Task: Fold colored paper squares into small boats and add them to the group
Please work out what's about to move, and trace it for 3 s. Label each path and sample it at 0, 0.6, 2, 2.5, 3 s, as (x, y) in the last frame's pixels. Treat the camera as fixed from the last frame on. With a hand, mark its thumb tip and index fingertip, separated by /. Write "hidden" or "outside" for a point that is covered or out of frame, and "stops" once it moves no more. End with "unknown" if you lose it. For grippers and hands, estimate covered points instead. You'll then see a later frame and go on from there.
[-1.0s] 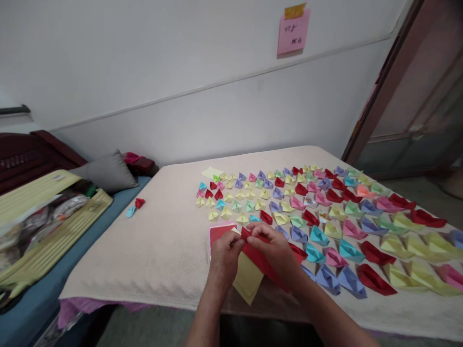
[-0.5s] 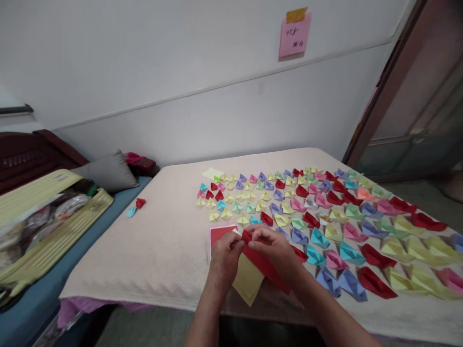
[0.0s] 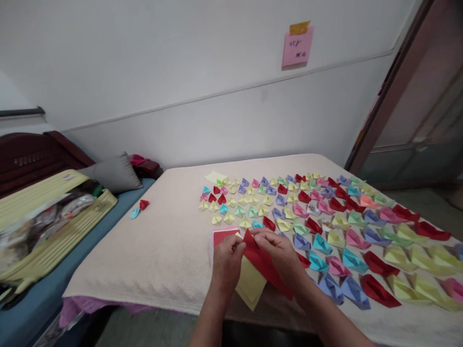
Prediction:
red paper sheet: (275, 264) (274, 268) (292, 257) stops
left hand: (244, 243)/(245, 251) (246, 241)/(247, 232) (249, 246)/(252, 241) (246, 244)/(252, 244) (237, 239)/(244, 242)
right hand: (255, 237)/(253, 243) (255, 241)/(256, 247) (253, 238)/(250, 241) (253, 236)/(255, 241) (247, 245)/(247, 247)

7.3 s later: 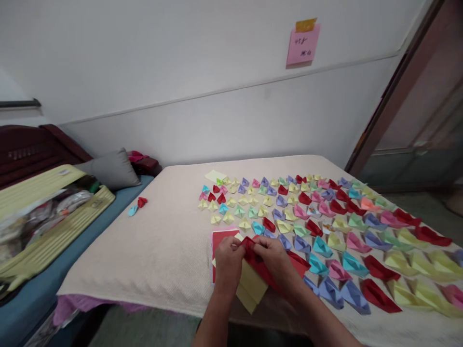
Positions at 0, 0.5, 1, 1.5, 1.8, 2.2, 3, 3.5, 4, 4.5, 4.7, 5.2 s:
small red paper boat: (247, 245) (252, 241) (229, 234) (204, 214) (207, 213) stops
red paper sheet: (279, 270) (279, 270) (287, 264) (295, 258) (293, 257) (283, 262) (276, 260) (267, 245) (270, 256) (270, 254) (267, 252) (259, 249)
yellow paper sheet: (250, 284) (250, 284) (250, 284) (250, 284) (250, 284) (250, 284) (241, 269) (240, 262) (232, 260) stops
left hand: (243, 247)/(244, 250) (243, 239)/(244, 242) (221, 237)/(227, 240) (202, 214)/(203, 217) (203, 212)/(202, 215) (225, 237)/(219, 236) (227, 253)/(223, 251) (227, 241)/(226, 233) (244, 239)/(250, 244) (251, 248)/(250, 250) (247, 247)/(245, 249) (242, 246)/(240, 248)

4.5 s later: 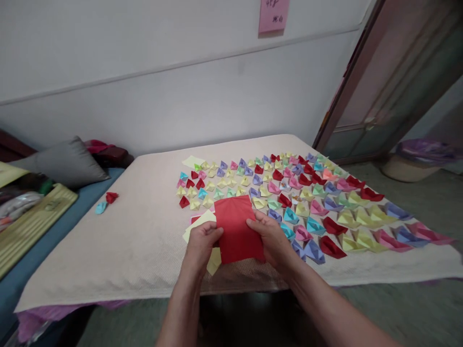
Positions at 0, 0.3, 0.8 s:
red paper sheet: (239, 229) (236, 228) (229, 227)

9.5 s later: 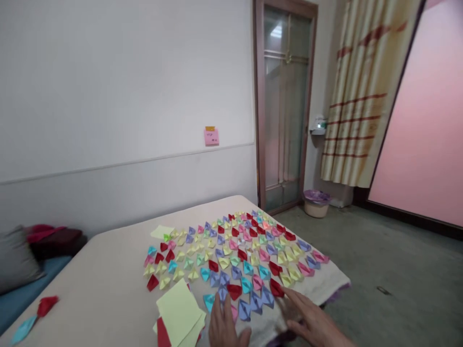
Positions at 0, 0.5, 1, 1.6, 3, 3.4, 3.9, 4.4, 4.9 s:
bunch of colored paper boats: (264, 271) (264, 271) (264, 271) (264, 271) (271, 268) (270, 268) (271, 264) (278, 252) (280, 246)
left hand: (240, 324)/(226, 297) (236, 343)/(223, 319) (242, 336)/(223, 312) (242, 323)/(220, 291) (247, 315)/(227, 289) (246, 314)/(227, 287) (256, 300)/(235, 274) (267, 278)/(250, 255) (264, 279)/(252, 257)
right hand: (289, 321)/(278, 288) (256, 246)/(252, 224) (305, 322)/(297, 291) (286, 315)/(283, 280) (276, 309)/(274, 275) (277, 310)/(273, 276) (273, 303)/(271, 271) (278, 275)/(276, 254) (310, 288)/(312, 262)

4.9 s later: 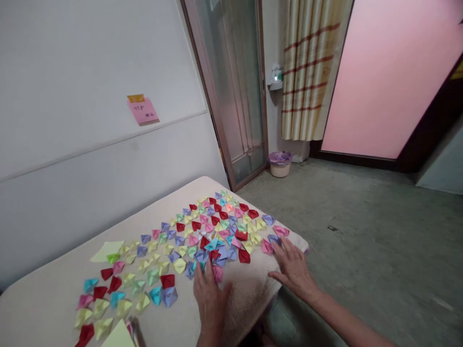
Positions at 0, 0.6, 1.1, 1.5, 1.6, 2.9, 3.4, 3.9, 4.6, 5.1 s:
yellow paper sheet: (119, 337) (119, 337) (119, 337) (119, 337) (119, 337) (119, 337) (119, 337) (151, 299) (157, 301) (159, 299)
bunch of colored paper boats: (233, 243) (236, 236) (242, 233) (243, 234) (242, 235) (266, 205) (304, 224) (304, 224) hidden hidden
left hand: (224, 278)/(208, 259) (231, 268)/(212, 246) (235, 263)/(214, 245) unknown
right hand: (270, 271)/(271, 243) (261, 250)/(258, 221) (260, 241)/(264, 219) (261, 238)/(264, 218) (261, 238)/(264, 219) (270, 213)/(269, 203) (272, 247)/(265, 238) (267, 219)/(266, 213) (193, 258)/(189, 246) (233, 213)/(234, 205)

